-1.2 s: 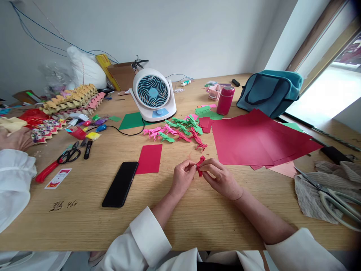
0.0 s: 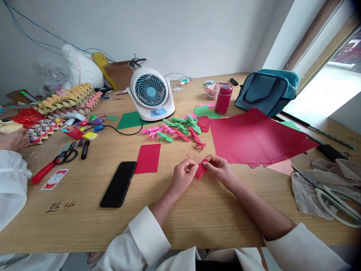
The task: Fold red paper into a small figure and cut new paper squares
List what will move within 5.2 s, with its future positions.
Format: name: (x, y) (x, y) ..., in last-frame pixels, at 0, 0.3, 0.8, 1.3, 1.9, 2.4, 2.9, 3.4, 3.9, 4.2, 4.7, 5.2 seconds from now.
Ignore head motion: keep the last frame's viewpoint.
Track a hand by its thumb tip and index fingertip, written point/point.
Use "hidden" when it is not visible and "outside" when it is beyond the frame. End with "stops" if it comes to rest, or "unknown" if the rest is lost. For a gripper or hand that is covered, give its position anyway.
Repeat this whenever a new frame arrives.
small folded red paper figure: (201, 169) (201, 170) (204, 163) (204, 164) (204, 170) (208, 163) (207, 166) (200, 161) (198, 167) (200, 168) (196, 166) (195, 162)
right hand: (203, 163)/(205, 166) (200, 165)/(203, 168) (206, 158)/(208, 161) (204, 162)/(205, 162) (202, 166)/(203, 169) (210, 156)/(211, 159) (205, 162)/(206, 163) (202, 162)/(204, 168) (198, 168)/(202, 173) (197, 170)/(204, 176) (197, 173)/(204, 179) (195, 171)/(205, 176)

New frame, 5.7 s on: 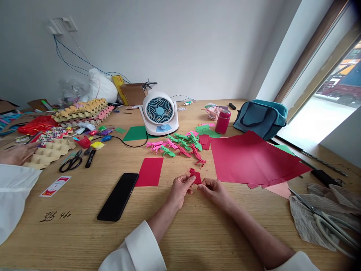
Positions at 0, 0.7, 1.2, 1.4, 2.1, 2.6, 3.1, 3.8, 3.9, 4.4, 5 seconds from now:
small folded red paper figure: (196, 177) (196, 175) (197, 176) (200, 177) (199, 177) (193, 183) (195, 182) (194, 178) (195, 176) (200, 178) (212, 194)
left hand: (198, 177)/(195, 181) (200, 179)/(198, 185) (199, 179)/(197, 184) (201, 180)/(198, 186) (197, 177)/(196, 183) (195, 174)/(192, 182) (199, 177)/(196, 184) (198, 174)/(193, 177) (199, 176)/(193, 178) (200, 172)/(197, 180) (209, 187)/(207, 185)
right hand: (198, 185)/(204, 193) (199, 184)/(204, 191) (199, 184)/(206, 191) (199, 185)/(199, 190) (198, 185)/(206, 194) (194, 191)/(204, 197) (194, 189)/(202, 197) (193, 186)/(198, 193) (194, 184)/(199, 191) (201, 189)/(211, 197) (219, 197)/(212, 192)

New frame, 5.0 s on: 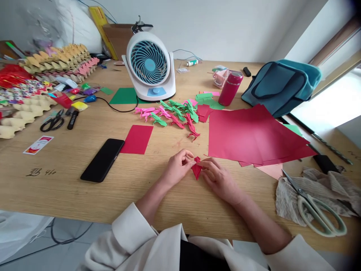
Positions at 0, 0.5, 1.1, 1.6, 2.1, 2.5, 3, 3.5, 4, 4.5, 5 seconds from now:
small folded red paper figure: (197, 169) (193, 179) (194, 182) (195, 182) (194, 180) (195, 178) (195, 178) (194, 180) (195, 175) stops
left hand: (196, 161)/(194, 159) (189, 171)/(194, 174) (187, 180)/(197, 176) (194, 189)/(197, 178) (196, 190)/(197, 178) (196, 191)/(196, 181) (193, 192)/(196, 187) (190, 189)/(195, 185) (192, 191)/(195, 182) (190, 190)/(197, 177) (192, 189)/(197, 178)
right hand: (204, 172)/(197, 166) (197, 185)/(193, 176) (199, 182)/(195, 179) (200, 181)/(195, 179) (199, 181)/(196, 183) (201, 177)/(197, 177) (200, 176)/(198, 175) (199, 175)/(196, 177) (199, 176)/(198, 176) (199, 175)/(197, 166) (199, 174)/(195, 174)

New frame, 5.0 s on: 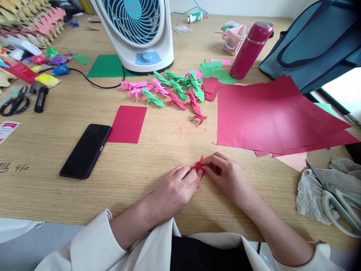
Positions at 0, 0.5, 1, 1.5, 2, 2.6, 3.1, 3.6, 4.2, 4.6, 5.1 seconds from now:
small folded red paper figure: (199, 167) (200, 167) (200, 171) (200, 168) (200, 165) (199, 176) stops
left hand: (198, 186)/(204, 172) (196, 185)/(204, 174) (196, 185)/(203, 173) (196, 186)/(202, 175) (197, 186)/(203, 174) (199, 181)/(204, 163) (199, 195)/(207, 161) (194, 176)/(198, 174) (196, 169)/(200, 171) (196, 168)/(195, 171) (187, 175)/(202, 170)
right hand: (206, 167)/(201, 167) (207, 166)/(199, 167) (208, 165)/(199, 167) (213, 180)/(198, 171) (213, 186)/(199, 173) stops

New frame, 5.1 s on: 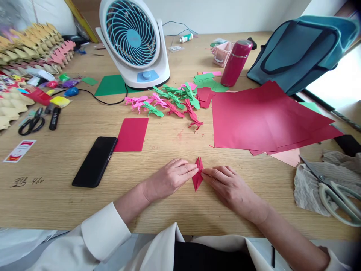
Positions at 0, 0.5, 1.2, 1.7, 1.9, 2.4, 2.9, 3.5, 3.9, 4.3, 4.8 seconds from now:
left hand: (189, 177)/(202, 171) (186, 178)/(202, 172) (194, 189)/(202, 172) stops
right hand: (211, 185)/(199, 176) (211, 185)/(200, 178) (212, 183)/(201, 172) (212, 184)/(200, 173) (212, 184)/(200, 173) (216, 184)/(201, 176) (218, 186)/(205, 182) (217, 188)/(204, 183) (219, 190)/(205, 185) (219, 192)/(204, 187) (220, 194)/(204, 191)

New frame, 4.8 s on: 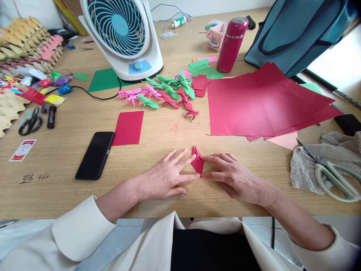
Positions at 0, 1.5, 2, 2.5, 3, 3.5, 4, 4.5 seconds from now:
small folded red paper figure: (197, 162) (196, 162) (198, 142) (193, 144) (194, 145) (191, 140) (183, 137) (193, 145)
left hand: (186, 191)/(201, 176) (192, 160)/(193, 154) (194, 142)/(192, 145) (198, 140)/(194, 142) (199, 136)/(193, 143) (195, 132)/(187, 141) (184, 125)/(179, 134) (198, 137)/(192, 144)
right hand: (217, 180)/(200, 177) (218, 168)/(203, 166) (200, 141)/(201, 144) (193, 143)/(199, 146) (192, 146)/(197, 160) (191, 151)/(193, 161) (191, 152)/(196, 162) (189, 150)/(200, 160)

